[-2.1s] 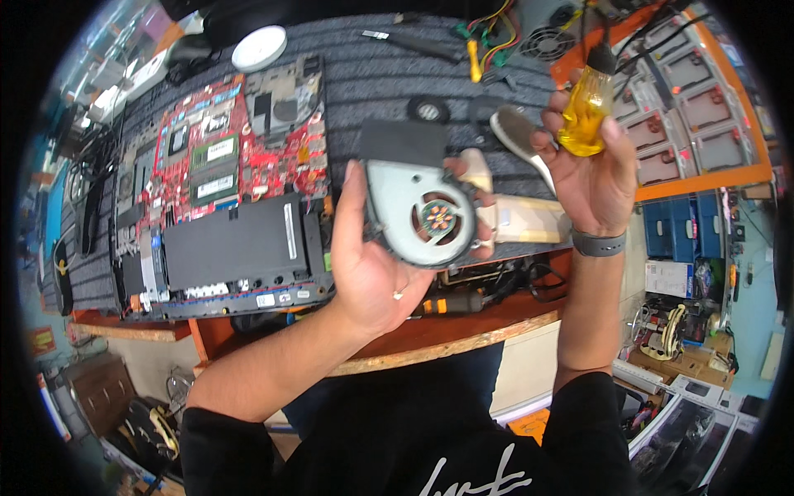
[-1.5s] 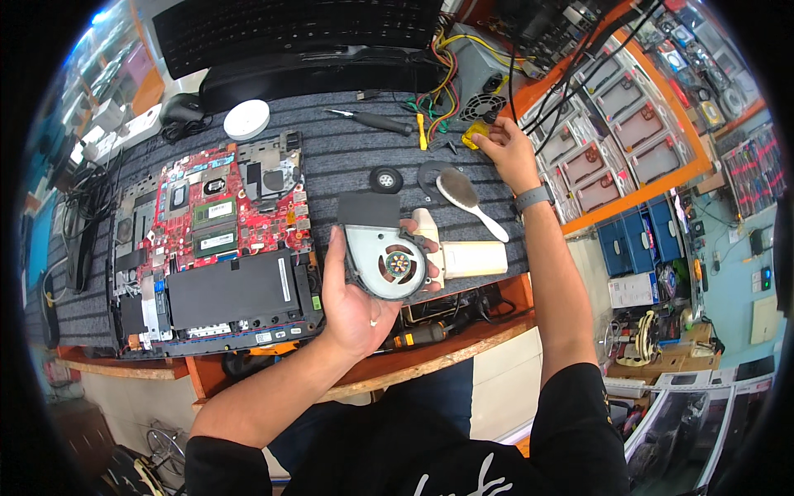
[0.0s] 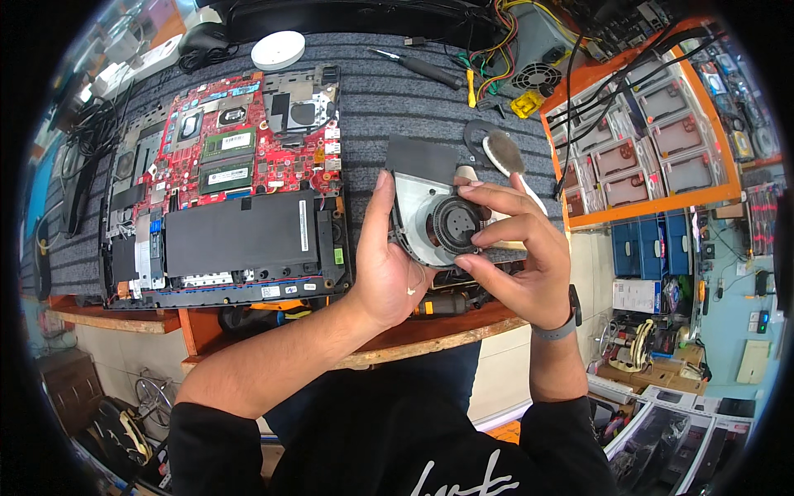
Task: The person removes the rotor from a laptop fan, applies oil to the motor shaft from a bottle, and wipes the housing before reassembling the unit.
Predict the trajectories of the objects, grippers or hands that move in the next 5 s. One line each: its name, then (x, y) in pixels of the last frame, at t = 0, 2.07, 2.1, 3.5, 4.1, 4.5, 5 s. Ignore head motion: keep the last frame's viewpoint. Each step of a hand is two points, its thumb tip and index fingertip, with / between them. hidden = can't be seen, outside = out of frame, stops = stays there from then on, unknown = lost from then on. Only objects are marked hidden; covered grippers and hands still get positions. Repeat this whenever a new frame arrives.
silver and black laptop fan housing: (424, 198) (440, 203) (440, 202) (439, 205) (432, 201) (425, 190) (431, 193)
cream handheld air blower: (499, 229) (499, 229) (499, 229) (499, 229) (499, 229) (499, 229) (569, 257)
left hand: (375, 174)/(460, 170) (399, 177)/(476, 185) (399, 179)/(476, 184) (397, 178)/(480, 191) (389, 173)/(470, 176) (368, 166)/(467, 174) (381, 167)/(474, 178)
right hand: (461, 264)/(482, 241) (483, 263)/(485, 235) (481, 262)/(482, 233) (503, 289)/(495, 280) (446, 322)/(450, 231) (513, 256)/(514, 211) (568, 281)/(548, 244)

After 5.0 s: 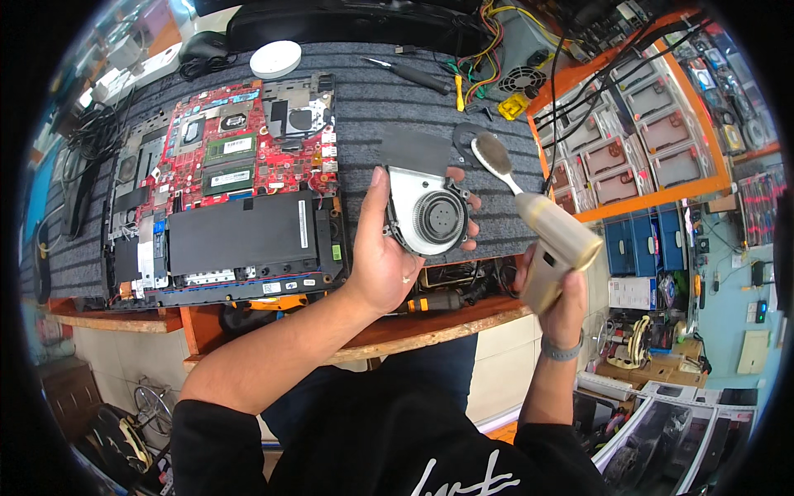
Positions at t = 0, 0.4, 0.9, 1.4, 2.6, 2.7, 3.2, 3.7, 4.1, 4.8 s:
cream handheld air blower: (556, 248) (509, 319) (494, 321) stops
right hand: (557, 271)/(536, 237) (525, 365)/(504, 304) (511, 366)/(497, 301) stops

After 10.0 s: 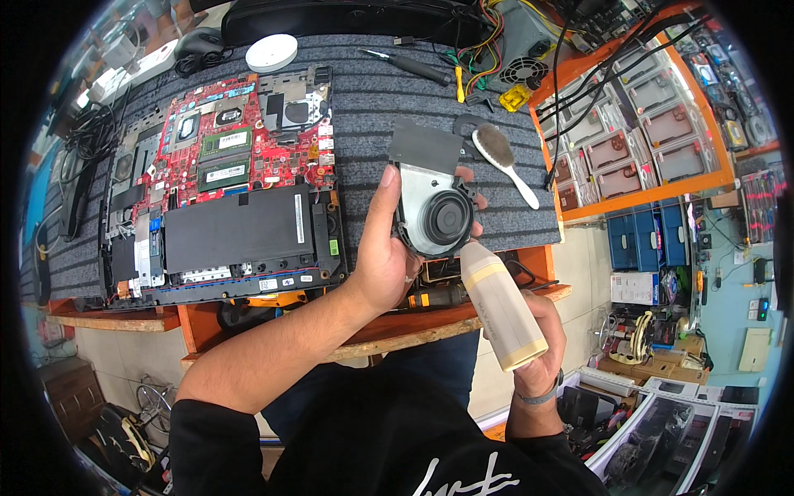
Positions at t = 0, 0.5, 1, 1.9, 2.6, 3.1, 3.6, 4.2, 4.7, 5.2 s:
cream handheld air blower: (504, 308) (504, 309) (504, 309) (504, 308) (503, 310) (497, 314) (492, 317) (489, 323) (495, 321) (502, 316)
right hand: (521, 358)/(505, 295) (522, 364)/(509, 296) (521, 359)/(507, 296) (521, 358)/(507, 295) (521, 360)/(507, 296) (515, 361)/(504, 296) (511, 361)/(498, 298) stops

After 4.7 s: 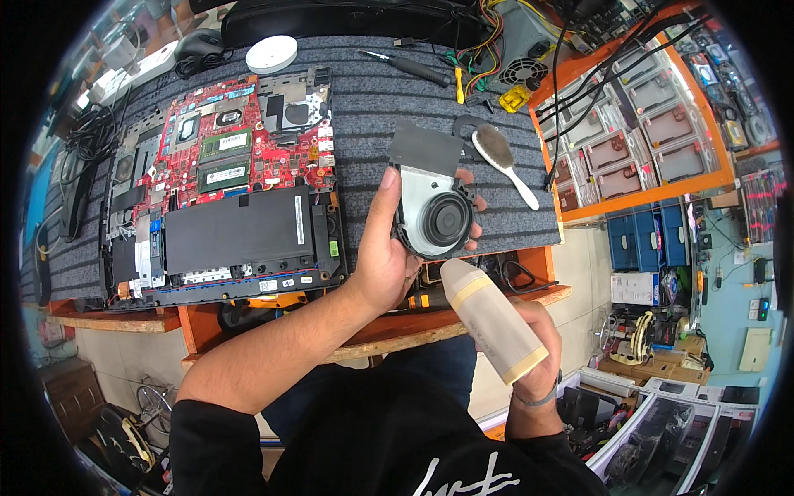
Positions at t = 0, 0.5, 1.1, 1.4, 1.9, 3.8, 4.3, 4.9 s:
cream handheld air blower: (495, 322) (501, 317) (504, 310) (502, 305) (497, 307) (498, 309) (499, 311) (482, 79)
right hand: (518, 366)/(493, 307) (530, 360)/(495, 305) (525, 354)/(500, 297) (517, 354)/(505, 294) (514, 360)/(505, 293) (515, 357)/(504, 293) (522, 346)/(495, 288) (488, 98)/(488, 81)

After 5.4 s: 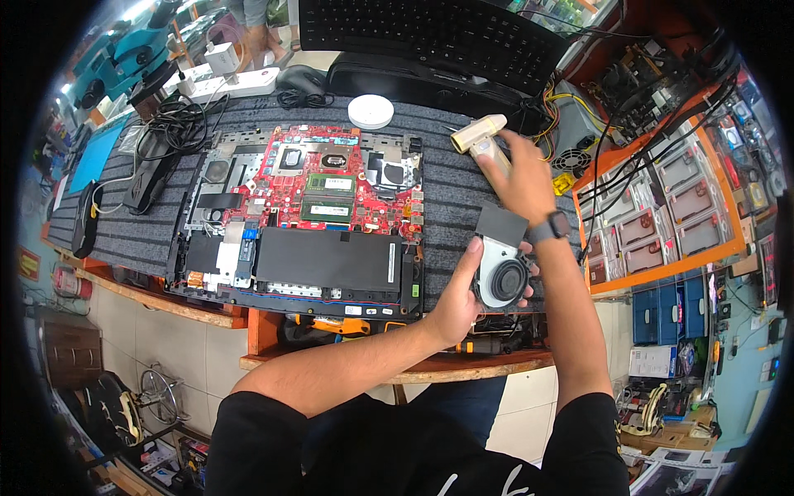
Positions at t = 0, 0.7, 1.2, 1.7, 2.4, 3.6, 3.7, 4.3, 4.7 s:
silver and black laptop fan housing: (501, 257) (480, 254) (481, 255) (481, 254) (490, 224) stops
round black fan rotor: (509, 280) (495, 271) (497, 271) (493, 272) (508, 245) (507, 238) (504, 239) (510, 241) (510, 243)
left hand: (469, 235)/(526, 248) (447, 230)/(505, 242) (445, 229)/(506, 241) (442, 232)/(503, 238) (504, 259)/(490, 222) (471, 229)/(484, 232) (468, 230)/(482, 236) (475, 231)/(488, 233) (474, 232)/(488, 233)
right hand: (488, 158)/(505, 136) (526, 258)/(525, 249) (526, 267)/(528, 257) (523, 273)/(524, 261) (526, 246)/(519, 237) (518, 255)/(522, 232) (517, 276)/(519, 262) (538, 260)/(535, 249) (545, 258)/(543, 254)

